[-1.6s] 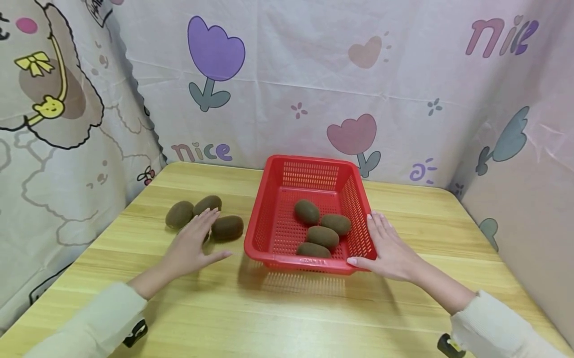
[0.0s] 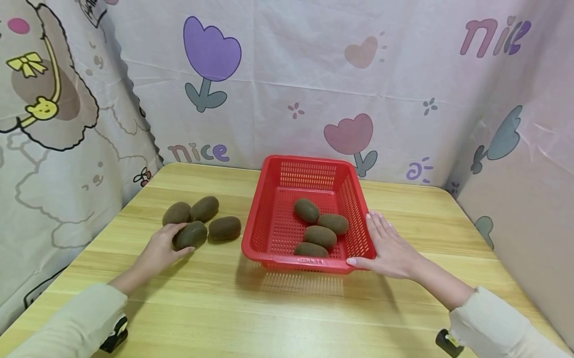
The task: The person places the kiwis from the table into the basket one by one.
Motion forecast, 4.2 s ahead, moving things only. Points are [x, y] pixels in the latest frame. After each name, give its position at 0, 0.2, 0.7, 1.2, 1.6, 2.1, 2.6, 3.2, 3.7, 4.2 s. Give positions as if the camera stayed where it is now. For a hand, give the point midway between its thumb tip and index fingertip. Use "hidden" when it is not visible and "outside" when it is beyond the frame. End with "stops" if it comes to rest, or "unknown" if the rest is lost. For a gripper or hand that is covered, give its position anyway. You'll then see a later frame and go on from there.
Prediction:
brown kiwi: [190, 236] [190, 236] [194, 229] [207, 220] [225, 216] [251, 213] [278, 219] [285, 227] [285, 240] [281, 242]
left hand: [180, 237] [181, 238] [185, 232] [198, 223] [216, 218] [245, 216] [273, 221] [277, 234] [279, 241] [286, 214]

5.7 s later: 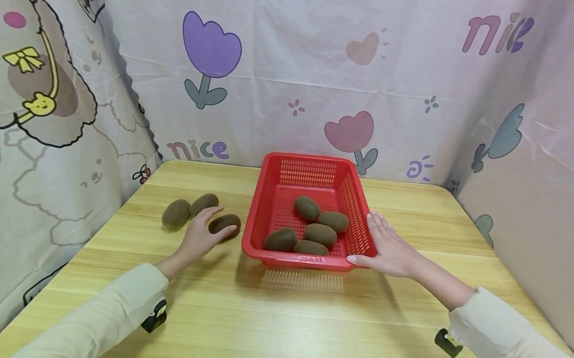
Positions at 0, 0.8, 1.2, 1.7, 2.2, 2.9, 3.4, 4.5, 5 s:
brown kiwi: [224, 226] [224, 226] [224, 226] [223, 220] [224, 210] [229, 197] [244, 198] [291, 216] [291, 218]
left hand: [221, 220] [213, 227] [212, 228] [211, 222] [214, 212] [219, 200] [234, 200] [286, 217] [285, 218]

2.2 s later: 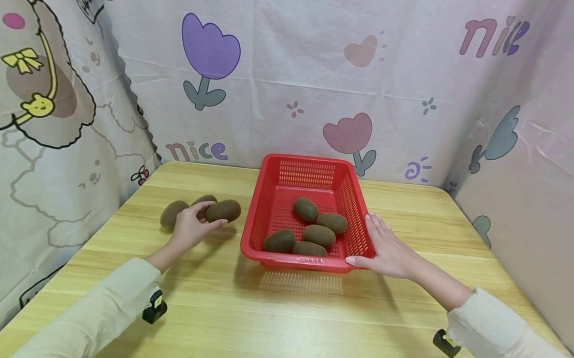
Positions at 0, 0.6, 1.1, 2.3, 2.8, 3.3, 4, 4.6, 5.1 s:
brown kiwi: [223, 211] [228, 198] [243, 199] [290, 217] [290, 219] [283, 213] stops
left hand: [212, 213] [218, 201] [233, 201] [285, 218] [284, 219] [278, 196] [246, 189] [221, 197] [206, 205]

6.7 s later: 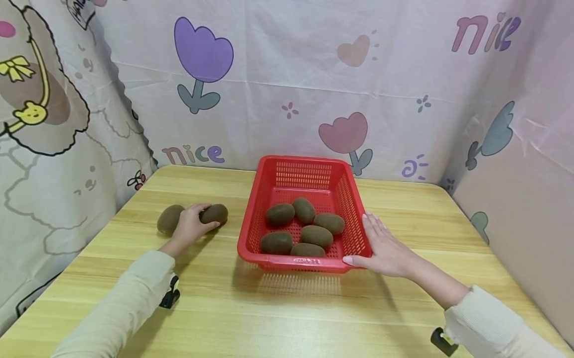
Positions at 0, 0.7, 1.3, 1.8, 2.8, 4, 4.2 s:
brown kiwi: [213, 215] [213, 198] [221, 187] [239, 181] [289, 212] [289, 223] [289, 223]
left hand: [205, 214] [205, 197] [215, 187] [233, 181] [286, 215] [256, 191] [244, 190]

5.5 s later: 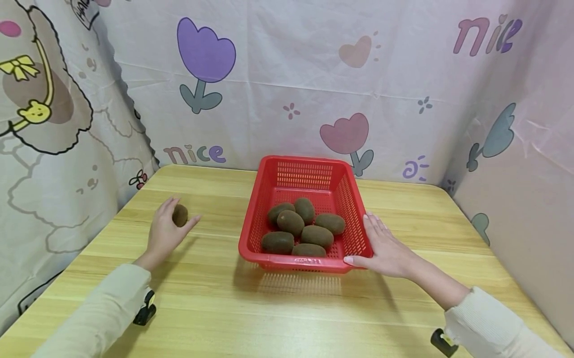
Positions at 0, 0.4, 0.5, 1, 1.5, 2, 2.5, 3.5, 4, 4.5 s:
brown kiwi: [178, 215] [175, 217] [175, 217] [173, 217] [176, 216] [184, 209] [197, 199] [243, 180] [260, 179] [269, 184]
left hand: [180, 210] [170, 215] [169, 216] [161, 220] [165, 219] [174, 211] [186, 199] [235, 181] [253, 179] [264, 183]

